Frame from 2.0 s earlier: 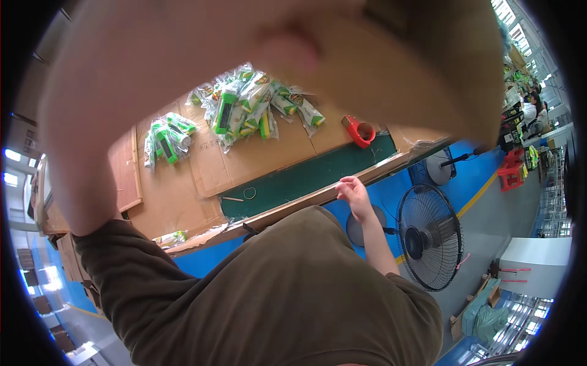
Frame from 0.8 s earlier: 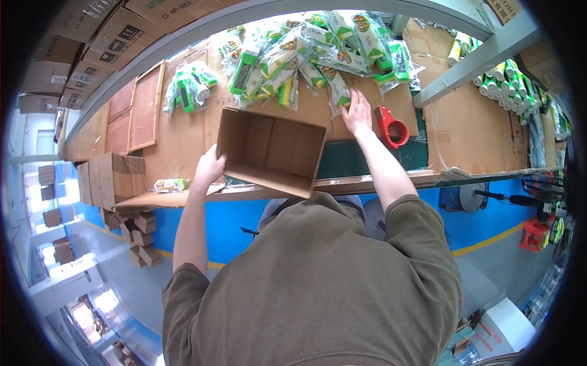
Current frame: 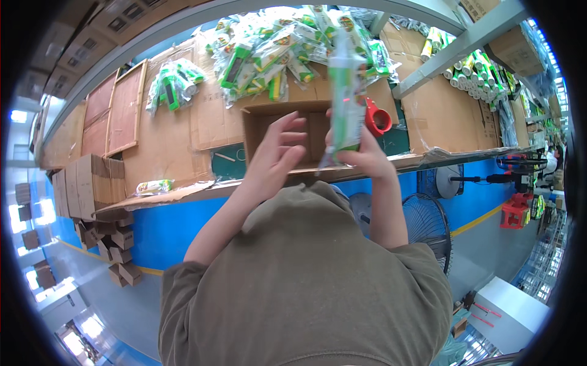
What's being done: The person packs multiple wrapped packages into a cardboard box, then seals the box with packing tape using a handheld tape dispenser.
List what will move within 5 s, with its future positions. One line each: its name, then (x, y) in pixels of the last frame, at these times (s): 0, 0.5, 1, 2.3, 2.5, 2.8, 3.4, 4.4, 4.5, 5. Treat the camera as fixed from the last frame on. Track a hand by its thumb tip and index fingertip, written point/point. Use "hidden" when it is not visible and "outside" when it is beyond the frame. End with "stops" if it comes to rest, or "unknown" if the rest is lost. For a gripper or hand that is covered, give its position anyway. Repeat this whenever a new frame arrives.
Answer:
open cardboard box: (292, 135) (292, 135) (292, 135) (329, 133) (331, 129) (331, 127) (339, 134) stops
wrapped green and white package: (345, 101) (266, 140) (286, 149) (294, 133) (293, 128) (294, 130) (298, 138) (304, 137) stops
left hand: (304, 148)/(295, 117) (260, 135)/(257, 134) (276, 134)/(279, 124) (281, 157)/(280, 133) (282, 152)/(281, 130) (288, 149)/(280, 135) (302, 162)/(288, 140) (272, 132)/(272, 132) (255, 109)/(240, 104) (231, 80)/(216, 74)
right hand: (336, 156)/(332, 113) (286, 148)/(285, 132) (305, 134)/(289, 126) (292, 118)/(296, 114) (286, 116)/(292, 111) (288, 132)/(294, 129) (290, 134)/(295, 139) (301, 130)/(308, 128) (313, 127)/(311, 130) (368, 186)/(359, 173)

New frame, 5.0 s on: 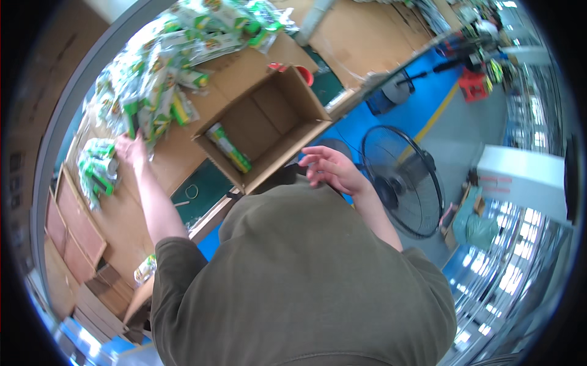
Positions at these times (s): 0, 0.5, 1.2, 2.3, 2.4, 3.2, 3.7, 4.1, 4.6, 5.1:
wrapped green and white package: (131, 117) (125, 142) (374, 95) (418, 121) (417, 122) (388, 138) (308, 137) (286, 129) (258, 123) (261, 124)
black pedestal fan: (402, 181) (402, 181) (392, 181) (415, 182) (415, 183) (396, 163) stops
left hand: (139, 130)/(124, 134) (142, 153)/(126, 160) (378, 121)/(374, 95) (410, 146)/(406, 114) (409, 147)/(406, 116) (377, 164)/(364, 139) (297, 173)/(290, 134) (240, 164)/(200, 144) (247, 161)/(215, 149) (253, 158)/(222, 144)
right hand: (319, 160)/(304, 151) (386, 182)/(391, 178) (409, 221)/(406, 208) (386, 213)/(380, 203) (386, 214)/(381, 204) (335, 193)/(331, 194) (301, 170)/(296, 134) (277, 136)/(286, 121) (273, 128)/(269, 110) (267, 116)/(263, 117)

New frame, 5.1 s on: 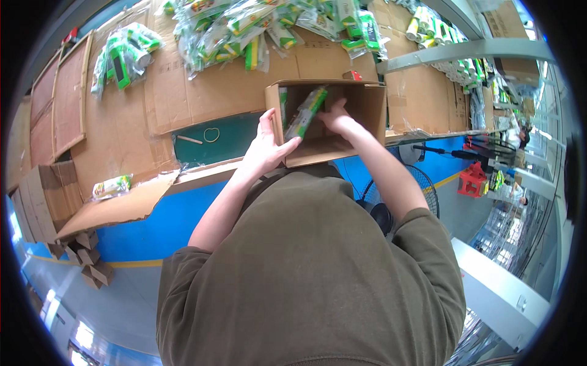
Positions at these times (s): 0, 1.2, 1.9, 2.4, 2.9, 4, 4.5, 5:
wrapped green and white package: (305, 114) (258, 118) (290, 115) stops
wrapped green and white package: hidden hidden hidden hidden hidden (239, 76) (370, 137) (311, 112)
left hand: (296, 141)/(268, 112) (256, 140)/(244, 116) (254, 124)/(242, 118) (234, 117)/(221, 119) (232, 48)/(224, 39) (239, 87)/(220, 54) (330, 164)/(329, 145) (281, 129)/(251, 96)
right hand: (314, 111)/(308, 109) (252, 137)/(263, 101) (475, 231)/(470, 206) unknown

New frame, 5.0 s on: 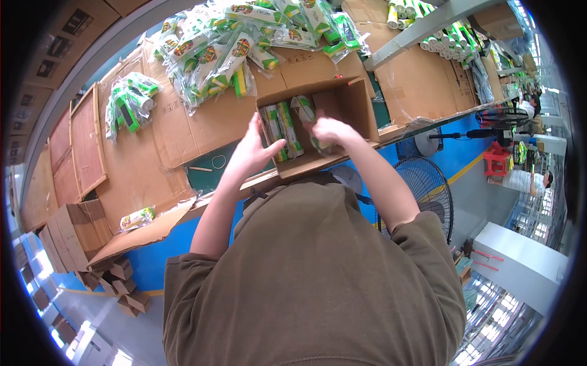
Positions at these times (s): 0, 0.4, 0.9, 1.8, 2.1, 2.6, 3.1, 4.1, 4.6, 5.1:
wrapped green and white package: (308, 122) (301, 124) (301, 125) (296, 121) stops
wrapped green and white package: (235, 57) (235, 57) (235, 57) (234, 68) (248, 92) (307, 147) (327, 121) (321, 124) (314, 120) (314, 120)
wrapped green and white package: (240, 81) (240, 81) (240, 81) (240, 81) (240, 81) (240, 81) (240, 81) (240, 81) (239, 96) (335, 125)
left hand: (280, 141)/(251, 115) (284, 142)/(259, 118) (283, 145)/(261, 118) (236, 91)/(217, 82) (248, 113)/(246, 99) (298, 130)/(304, 142) (293, 137)/(261, 116) (254, 94)/(239, 94) (223, 115)/(228, 118) (294, 163)/(298, 159)
right hand: (306, 137)/(318, 125) (303, 147)/(310, 117) (305, 147)/(312, 114) (323, 156)/(321, 143) (333, 137)/(333, 115) (318, 167)/(314, 130) (322, 110)/(330, 111) (319, 121)/(330, 109) (350, 139)/(349, 126) (331, 129)/(324, 120)

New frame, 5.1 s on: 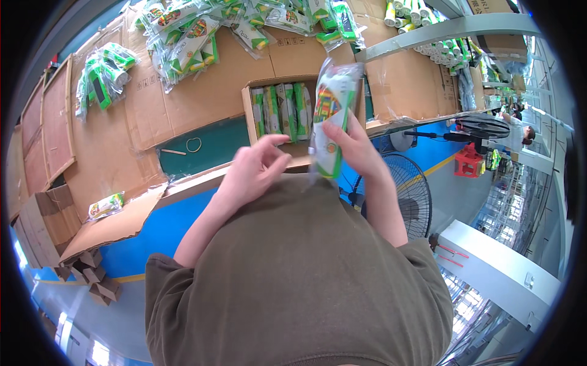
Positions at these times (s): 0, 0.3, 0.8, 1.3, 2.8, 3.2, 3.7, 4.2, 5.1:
wrapped green and white package: (331, 119) (336, 113) (317, 108) (311, 109) (317, 109) (317, 109) (317, 109) (316, 101) (315, 101)
wrapped green and white package: (193, 37) (193, 37) (193, 37) (193, 37) (339, 111) (331, 108) (332, 108) (330, 101) (329, 107)
left hand: (283, 154)/(287, 149) (269, 129)/(239, 99) (268, 132)/(248, 102) (262, 126)/(246, 103) (270, 117)/(248, 83) (263, 124)/(262, 125) (294, 134)/(298, 119) (311, 131)/(319, 117) (309, 128)/(315, 114)
right hand: (328, 123)/(318, 111) (325, 107)/(333, 105) (312, 105)/(313, 101) (312, 115)/(317, 108) (347, 129)/(344, 108) (328, 134)/(339, 101) (331, 129)/(339, 102) (332, 114)/(335, 95) (335, 123)/(329, 96)

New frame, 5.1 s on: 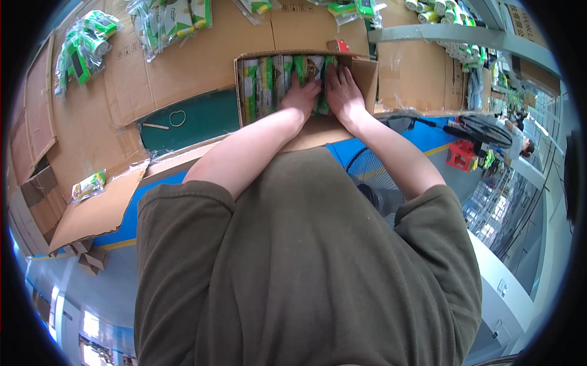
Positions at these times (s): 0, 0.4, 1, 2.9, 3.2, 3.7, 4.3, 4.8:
wrapped green and white package: (315, 75) (312, 69) (331, 80) stops
wrapped green and white package: (329, 82) (327, 79) (348, 83) stops
wrapped green and white package: (365, 7) (365, 7) outside (284, 103) (291, 121) (268, 107) (253, 99) (247, 96)
left hand: (304, 103)/(313, 88) (303, 104)/(310, 86) (272, 117)/(271, 99) (259, 129)/(230, 103) (279, 136)/(265, 99) (247, 111)/(227, 93) (237, 102)/(230, 85) (237, 102)/(229, 84)
right hand: (334, 101)/(331, 72) (325, 92)/(325, 76) (348, 1)/outside (284, 115)/(287, 93) (305, 121)/(288, 107) (262, 98)/(261, 88) (243, 95)/(257, 74) (242, 100)/(254, 80)

